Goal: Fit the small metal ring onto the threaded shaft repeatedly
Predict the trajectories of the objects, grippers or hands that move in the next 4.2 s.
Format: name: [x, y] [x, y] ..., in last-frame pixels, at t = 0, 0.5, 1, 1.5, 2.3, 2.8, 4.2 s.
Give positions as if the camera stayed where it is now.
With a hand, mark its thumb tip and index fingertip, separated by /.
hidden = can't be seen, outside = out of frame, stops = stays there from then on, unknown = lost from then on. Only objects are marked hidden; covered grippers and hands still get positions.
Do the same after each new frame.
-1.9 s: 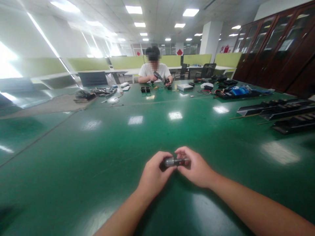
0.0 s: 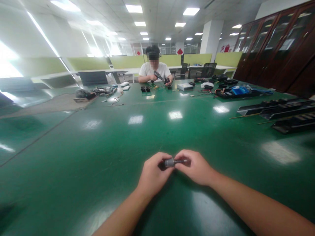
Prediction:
metal cylinder with threaded shaft: [172, 163] [172, 162] [171, 162] [171, 162] [170, 160] [169, 160] [166, 158]
left hand: [171, 166]/[172, 160] [171, 165]/[171, 160] [172, 165]/[171, 160] [171, 165]/[171, 159] [170, 164]/[170, 157] [169, 163]/[169, 157] [167, 162]/[166, 156]

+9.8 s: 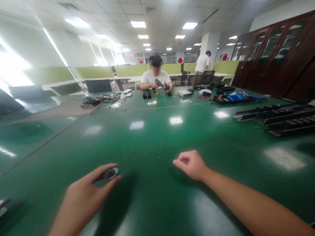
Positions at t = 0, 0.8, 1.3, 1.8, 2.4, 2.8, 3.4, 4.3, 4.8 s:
metal cylinder with threaded shaft: [112, 173] [172, 162] [174, 162] [172, 156] [174, 159] [175, 157] [174, 158] [174, 163] [173, 162]
left hand: [128, 172]/[126, 163] [173, 165]/[174, 160] [176, 167]/[175, 160] [174, 161]/[175, 154] [175, 164]/[174, 154] [175, 161]/[176, 155] [174, 162]/[176, 156] [175, 166]/[173, 162] [175, 165]/[173, 161]
right hand: [174, 161]/[178, 166] [178, 166]/[176, 159] [176, 168]/[174, 161] [177, 165]/[177, 156] [182, 161]/[181, 147] [182, 162]/[178, 155] [179, 161]/[176, 158] [177, 164]/[175, 163] [177, 164]/[175, 162]

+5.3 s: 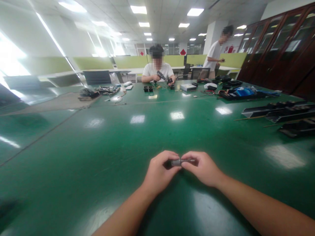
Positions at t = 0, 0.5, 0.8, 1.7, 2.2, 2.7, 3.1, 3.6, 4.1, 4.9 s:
metal cylinder with threaded shaft: [179, 163] [178, 162] [178, 162] [177, 160] [177, 160] [176, 159] [175, 159] [174, 158] [173, 158] [164, 150]
left hand: [180, 166]/[179, 161] [180, 165]/[178, 161] [180, 165]/[178, 161] [178, 164]/[177, 159] [179, 164]/[178, 159] [178, 163]/[176, 158] [176, 163]/[176, 157] [175, 162]/[175, 156] [174, 162]/[173, 156] [168, 153]/[162, 149]
right hand: [183, 164]/[180, 162] [183, 164]/[181, 163] [183, 164]/[181, 162] [183, 162]/[182, 161] [183, 162]/[183, 161] [184, 160]/[182, 159] [184, 159]/[183, 158] [185, 159]/[183, 158] [185, 159]/[184, 157] [186, 160]/[186, 159]

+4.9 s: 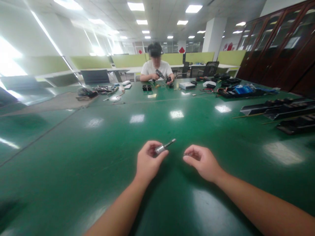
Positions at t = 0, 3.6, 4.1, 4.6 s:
metal cylinder with threaded shaft: hidden hidden [106, 167] [166, 163]
right hand: [184, 158]/[185, 157] [175, 179]/[176, 178] [177, 173]/[173, 163] [180, 167]/[177, 161]

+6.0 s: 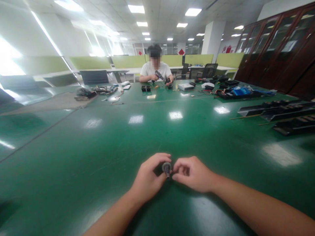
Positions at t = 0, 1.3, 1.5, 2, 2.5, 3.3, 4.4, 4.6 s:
right hand: [174, 178]/[175, 176] [178, 172]/[174, 162] [178, 173]/[174, 165] [176, 174]/[173, 168] [176, 173]/[173, 169] [176, 173]/[173, 170] [176, 171]/[176, 168] [176, 170]/[176, 167]

